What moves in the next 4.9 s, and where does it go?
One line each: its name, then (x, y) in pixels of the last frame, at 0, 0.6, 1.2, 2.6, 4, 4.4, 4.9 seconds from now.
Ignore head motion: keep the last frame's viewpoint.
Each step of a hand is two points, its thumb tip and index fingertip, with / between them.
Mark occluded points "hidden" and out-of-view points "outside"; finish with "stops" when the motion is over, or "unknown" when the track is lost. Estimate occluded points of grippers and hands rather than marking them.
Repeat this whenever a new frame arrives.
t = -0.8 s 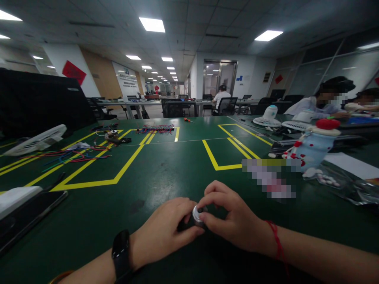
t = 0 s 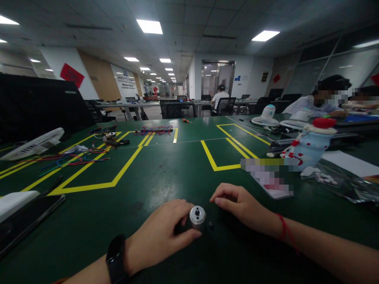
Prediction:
small dark metal ring: (211, 226) (204, 219) (196, 211) (205, 202) hidden (198, 206) (197, 211)
left hand: (199, 233)/(190, 229) (200, 231)/(197, 224) (200, 232)/(195, 226) stops
right hand: (216, 203)/(212, 205) (197, 218)/(191, 215) (198, 213)/(194, 212) (208, 208)/(205, 206) (198, 218)/(197, 214) (200, 208)/(199, 209) (199, 212)/(197, 211)

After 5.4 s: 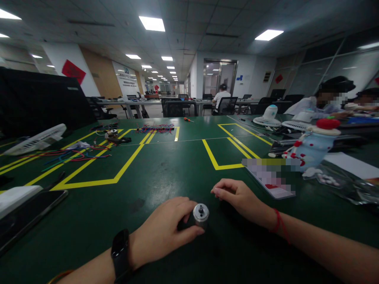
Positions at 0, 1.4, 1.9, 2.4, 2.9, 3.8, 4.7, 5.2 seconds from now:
small dark metal ring: (201, 211) (201, 211) (208, 205) (201, 210) (201, 210) (212, 218) (201, 202) (200, 209)
right hand: (214, 189)/(212, 193) (221, 180)/(221, 184) (211, 211)/(209, 208) (213, 188)/(210, 188) (214, 191)/(213, 195) (215, 222)/(208, 215) (206, 205)/(203, 203) (220, 181)/(219, 186)

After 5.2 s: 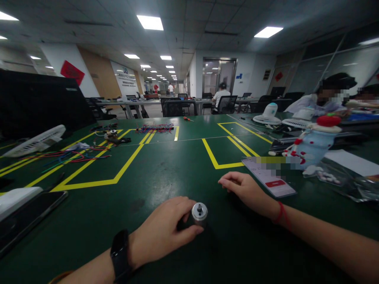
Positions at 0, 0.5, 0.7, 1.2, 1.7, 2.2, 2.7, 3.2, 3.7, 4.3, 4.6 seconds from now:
small dark metal ring: (200, 209) (200, 209) (203, 212) (212, 219) (214, 220) (210, 204) (200, 208) (200, 210) (200, 208) (205, 198) (215, 220)
right hand: (220, 180)/(219, 185) (211, 205)/(208, 205) (202, 209)/(197, 205) (218, 226)/(211, 221) (217, 193)/(217, 196) (211, 209)/(210, 209) (207, 208)/(200, 205) (224, 173)/(221, 180) (204, 205)/(201, 201) (208, 201)/(208, 201) (219, 222)/(215, 220)

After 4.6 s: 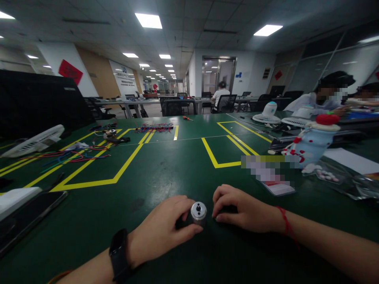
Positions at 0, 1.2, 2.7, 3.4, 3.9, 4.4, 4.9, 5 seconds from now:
small dark metal ring: (214, 219) hidden (199, 206) (215, 216) (217, 221) (217, 221) (198, 205) (199, 204)
right hand: (218, 220)/(214, 218) (200, 212)/(193, 211) (201, 208)/(204, 208) (215, 219)/(214, 215) (225, 178)/(235, 182) (221, 217)/(218, 206) (200, 209)/(197, 206) (200, 208)/(198, 206)

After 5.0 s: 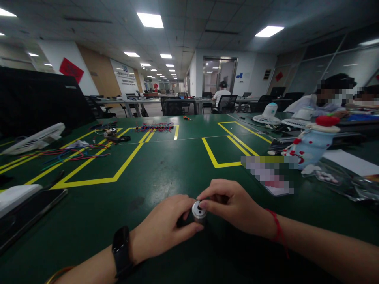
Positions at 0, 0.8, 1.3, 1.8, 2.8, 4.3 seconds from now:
small dark metal ring: (199, 203) (200, 207) (200, 207) (209, 205) (214, 217) (214, 217)
right hand: (201, 206)/(198, 204) (221, 172)/(220, 177) (215, 195)/(208, 194) (210, 206)/(209, 205) (216, 216)/(213, 207) (224, 186)/(238, 191)

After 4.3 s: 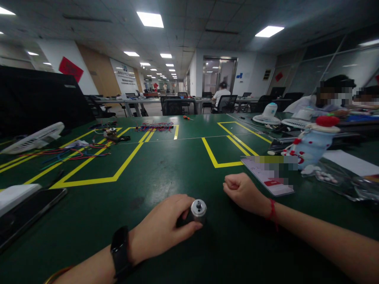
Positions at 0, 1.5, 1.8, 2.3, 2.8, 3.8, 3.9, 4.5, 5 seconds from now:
small dark metal ring: (200, 206) (200, 206) (200, 206) (200, 201) (199, 206) (198, 204) (203, 193) (213, 216) (211, 218)
right hand: (224, 186)/(238, 191) (223, 177)/(226, 179) (218, 194)/(220, 192) (202, 203)/(203, 201) (211, 189)/(206, 188) (203, 204)/(199, 202) (206, 197)/(204, 196) (219, 187)/(219, 190) (215, 220)/(212, 214)

